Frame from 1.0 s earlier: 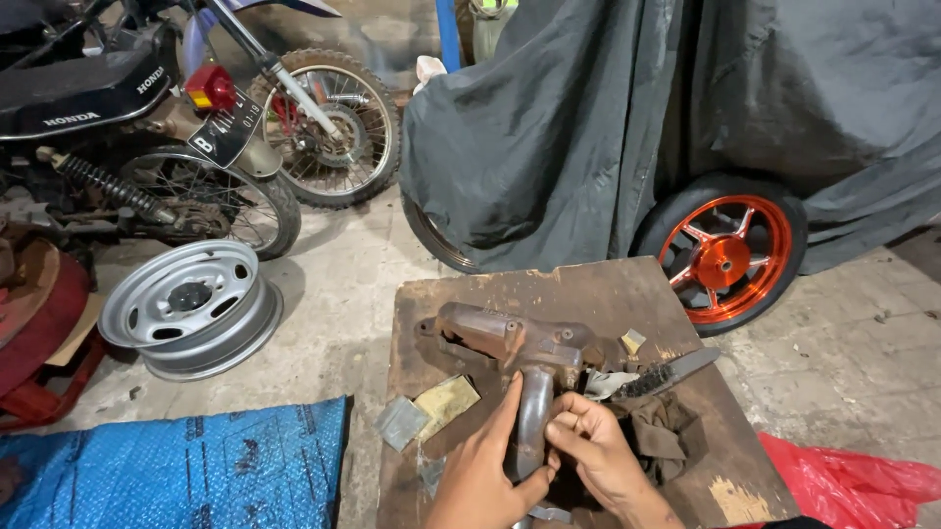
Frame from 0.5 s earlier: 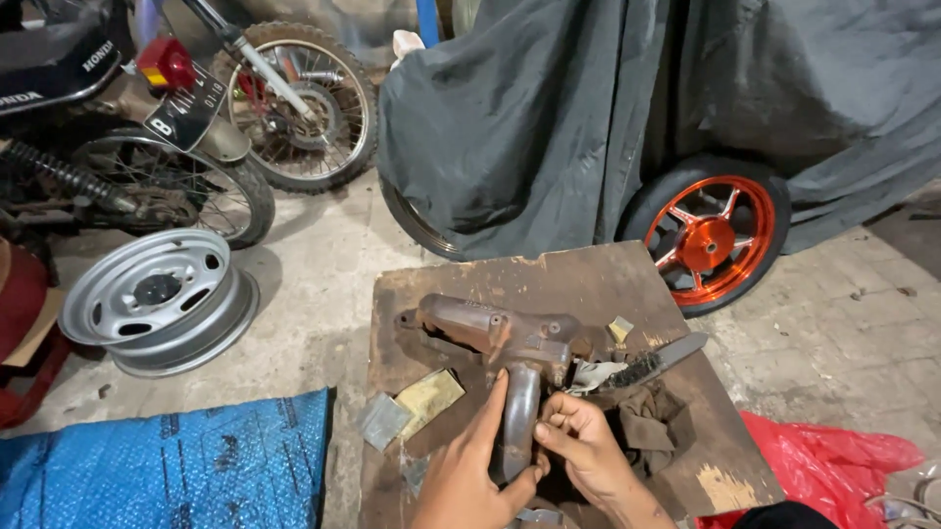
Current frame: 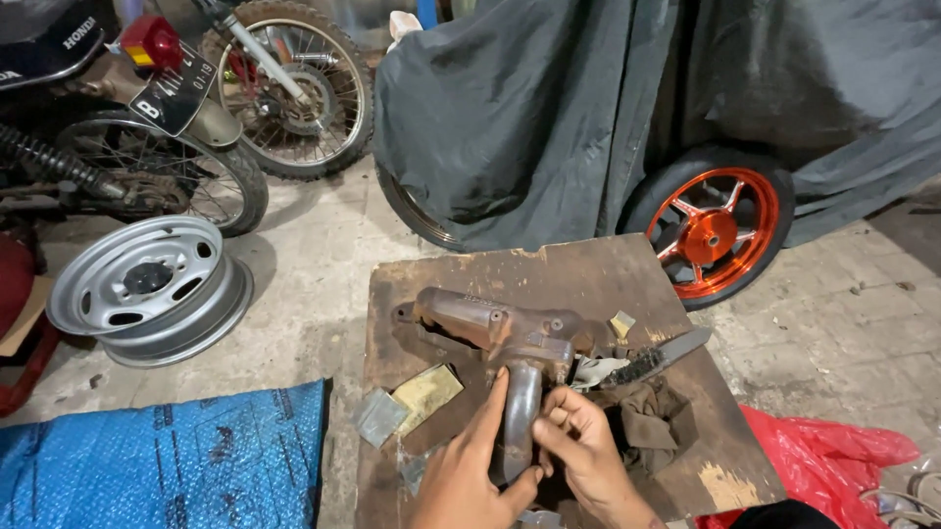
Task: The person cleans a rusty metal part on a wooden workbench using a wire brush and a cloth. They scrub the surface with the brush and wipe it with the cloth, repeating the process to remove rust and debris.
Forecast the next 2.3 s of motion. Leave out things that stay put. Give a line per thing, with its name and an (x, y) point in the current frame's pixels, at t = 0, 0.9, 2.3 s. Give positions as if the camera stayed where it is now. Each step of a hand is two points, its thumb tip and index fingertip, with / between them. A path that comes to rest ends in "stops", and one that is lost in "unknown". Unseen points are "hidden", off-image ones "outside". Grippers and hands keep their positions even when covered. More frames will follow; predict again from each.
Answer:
right hand: (532, 421)/(541, 420) (531, 415)/(542, 425) (517, 440)/(538, 431)

